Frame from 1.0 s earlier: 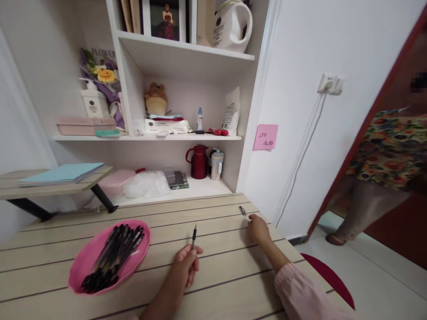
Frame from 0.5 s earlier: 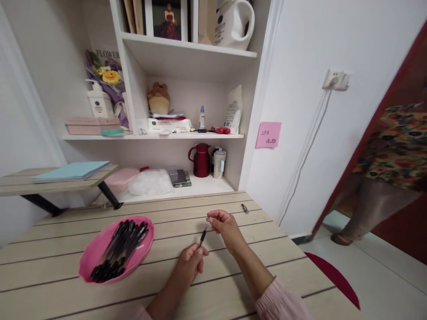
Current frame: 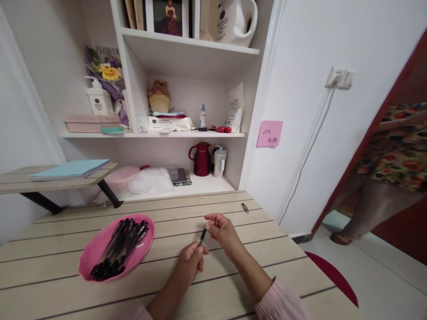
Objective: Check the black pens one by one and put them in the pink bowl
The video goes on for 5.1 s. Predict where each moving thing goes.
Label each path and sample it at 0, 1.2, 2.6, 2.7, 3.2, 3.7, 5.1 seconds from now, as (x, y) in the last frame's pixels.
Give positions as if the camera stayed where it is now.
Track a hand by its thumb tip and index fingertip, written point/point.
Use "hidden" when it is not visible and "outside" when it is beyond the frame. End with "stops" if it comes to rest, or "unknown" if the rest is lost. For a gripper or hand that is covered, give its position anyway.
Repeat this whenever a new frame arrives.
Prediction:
clear and black pen cap: (245, 207) (245, 207) (245, 207) (245, 207) (243, 205) (210, 208) (198, 229)
right hand: (205, 226)/(207, 220) (207, 229)/(210, 232) (206, 232)/(206, 234) (205, 232)/(206, 235) (243, 210)/(244, 209) (210, 208)/(210, 205) (202, 220)/(200, 228)

